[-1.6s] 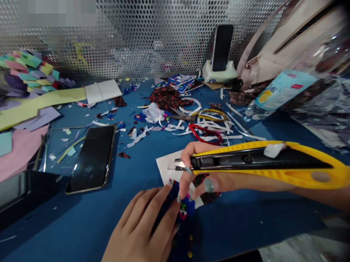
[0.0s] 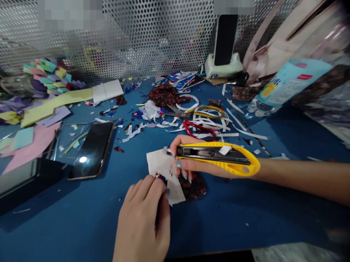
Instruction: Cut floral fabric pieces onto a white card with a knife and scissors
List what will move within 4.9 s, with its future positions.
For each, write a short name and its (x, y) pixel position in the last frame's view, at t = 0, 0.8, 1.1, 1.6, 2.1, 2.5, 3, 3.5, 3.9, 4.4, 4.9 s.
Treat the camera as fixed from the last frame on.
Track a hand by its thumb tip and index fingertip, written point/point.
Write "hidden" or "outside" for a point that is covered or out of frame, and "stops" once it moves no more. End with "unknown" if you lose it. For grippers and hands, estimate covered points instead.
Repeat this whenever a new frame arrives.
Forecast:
yellow utility knife: (216, 156) (237, 153) (225, 129) (240, 195) (249, 225) (238, 225) (243, 236) (232, 230) (235, 210) (240, 226) (234, 228)
blue floral fabric piece: (162, 183) (164, 191) (165, 191) (164, 189) stops
left hand: (161, 193)/(168, 198) (157, 204)/(170, 192) (159, 207)/(172, 199) (160, 213)/(170, 198) (156, 216)/(170, 200) (157, 220)/(170, 200) stops
right hand: (177, 167)/(176, 157) (183, 162)/(182, 160) (196, 127)/(192, 132) (189, 193)/(195, 207) (193, 205)/(187, 214) (177, 198)/(184, 212) (183, 202)/(189, 219) (180, 199)/(186, 215) (172, 189)/(182, 205) (177, 193)/(183, 208) (177, 193)/(181, 207)

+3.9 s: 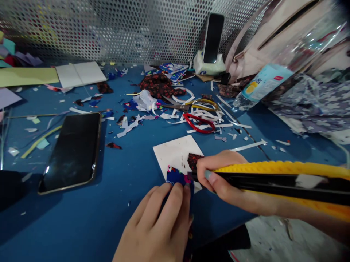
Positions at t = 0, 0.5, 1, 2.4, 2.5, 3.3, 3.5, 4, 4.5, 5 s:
yellow utility knife: (279, 182) (287, 195) (281, 199) (282, 174) (275, 167) (271, 158) (270, 165) (314, 180) (300, 175) (294, 181)
right hand: (201, 178)/(212, 192) (207, 181)/(215, 195) (205, 182)/(213, 194) (198, 180)/(208, 188) (199, 177)/(209, 185) (199, 170)/(208, 179) (197, 176)/(206, 184) (215, 173)/(226, 191) (210, 170)/(223, 192) (201, 177)/(214, 193)

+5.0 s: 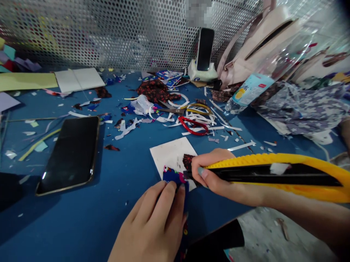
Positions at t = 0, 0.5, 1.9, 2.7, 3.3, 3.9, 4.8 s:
yellow utility knife: (271, 174) (283, 196) (289, 206) (284, 202) (276, 201) (256, 213) (316, 218)
right hand: (194, 175)/(206, 189) (199, 182)/(207, 193) (204, 186)/(214, 202) (199, 178)/(206, 194) (201, 176)/(205, 192) (194, 188)/(202, 197) (222, 175)/(223, 197)

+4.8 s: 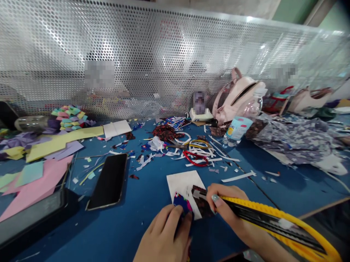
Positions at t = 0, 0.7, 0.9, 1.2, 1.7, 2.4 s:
yellow utility knife: (271, 225) (256, 217) (254, 217) (251, 228) (281, 225) (240, 205)
right hand: (209, 194)/(214, 214) (203, 195)/(205, 204) (202, 196)/(203, 204) (198, 201)/(201, 206) (213, 196)/(212, 203) (216, 183)/(205, 175)

